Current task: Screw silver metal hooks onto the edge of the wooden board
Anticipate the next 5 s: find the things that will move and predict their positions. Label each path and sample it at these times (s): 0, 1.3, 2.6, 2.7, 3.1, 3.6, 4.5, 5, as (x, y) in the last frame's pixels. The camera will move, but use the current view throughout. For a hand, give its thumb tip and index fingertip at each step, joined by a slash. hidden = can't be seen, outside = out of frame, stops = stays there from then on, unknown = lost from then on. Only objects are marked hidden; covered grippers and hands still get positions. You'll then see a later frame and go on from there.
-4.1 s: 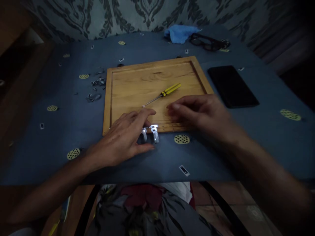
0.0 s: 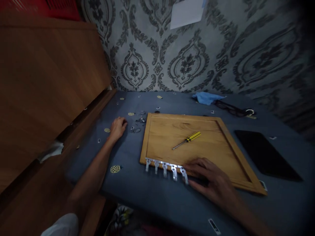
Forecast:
small metal screw: hidden hidden hidden (154, 144) (185, 166) (186, 169) stops

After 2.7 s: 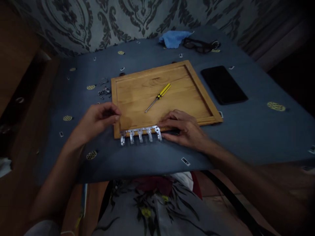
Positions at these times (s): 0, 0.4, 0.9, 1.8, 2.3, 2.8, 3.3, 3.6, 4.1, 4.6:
silver metal hook rail: (140, 133) (140, 133) (140, 133) (140, 133) (140, 133) (140, 133) (140, 133) (152, 135) (158, 130) (157, 130)
small metal screw: (121, 115) (157, 125) (158, 127) (159, 127) (159, 128) hidden hidden hidden hidden hidden
left hand: (120, 118)/(120, 116) (156, 125)/(159, 125) (157, 128)/(159, 129) (158, 128)/(159, 129) (158, 129)/(160, 130) (158, 127)/(161, 131) (162, 129)/(164, 131) (157, 126)/(162, 126) (161, 145)/(163, 120) (160, 141)/(161, 119)

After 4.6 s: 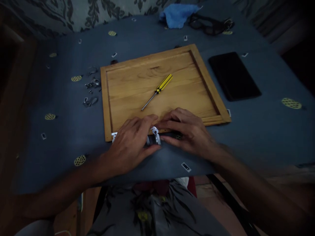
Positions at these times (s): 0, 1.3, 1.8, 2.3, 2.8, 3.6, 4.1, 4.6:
left hand: (157, 144)/(159, 120) (158, 144)/(156, 124) (157, 145)/(157, 124) (156, 143)/(157, 124) (156, 143)/(158, 124) (156, 143)/(156, 125) (156, 143)/(156, 125) (157, 144)/(157, 128)
right hand: (158, 137)/(154, 128) (159, 135)/(156, 135) (160, 133)/(159, 133) (166, 131)/(162, 131) (165, 132)/(161, 129) (164, 131)/(164, 129) (161, 133)/(162, 132) (158, 132)/(158, 132)

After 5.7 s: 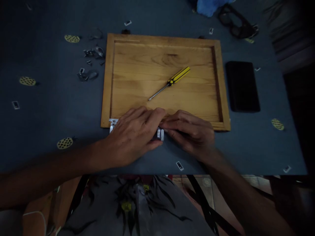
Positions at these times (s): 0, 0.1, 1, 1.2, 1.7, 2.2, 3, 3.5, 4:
yellow and black screwdriver: (170, 83) (170, 83) (170, 83) (170, 83) (169, 82) (195, 85) (222, 109) (215, 110) (207, 111)
right hand: (163, 129)/(156, 128) (163, 130)/(155, 129) (168, 126)/(165, 126) (177, 114)/(173, 115) (173, 71)/(173, 70) (198, 64)/(212, 69) (246, 82)/(250, 64) (234, 87)/(231, 72) (219, 89)/(232, 71)

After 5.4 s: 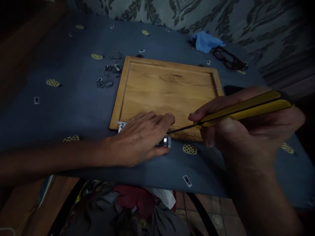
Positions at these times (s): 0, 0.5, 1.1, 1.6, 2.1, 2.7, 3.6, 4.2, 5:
yellow and black screwdriver: (212, 121) (208, 119) (210, 121) (215, 117) (209, 118) (205, 118) (209, 124) (209, 124) (208, 121)
right hand: (206, 119)/(208, 111) (207, 117)/(206, 104) (214, 116)/(207, 105) (232, 108)/(212, 100) (222, 110)/(205, 102) (220, 118)/(203, 97) (201, 128)/(202, 115) (205, 130)/(205, 123) (207, 118)/(203, 118)

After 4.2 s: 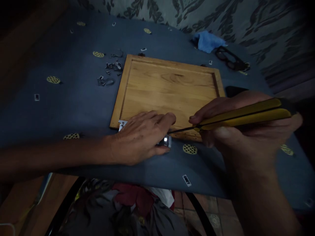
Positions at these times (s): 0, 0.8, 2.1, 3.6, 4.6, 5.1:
right hand: (207, 129)/(207, 122) (209, 118)/(205, 118) (202, 131)/(206, 117) (210, 118)/(210, 110) (215, 113)/(209, 107) (213, 117)/(209, 109)

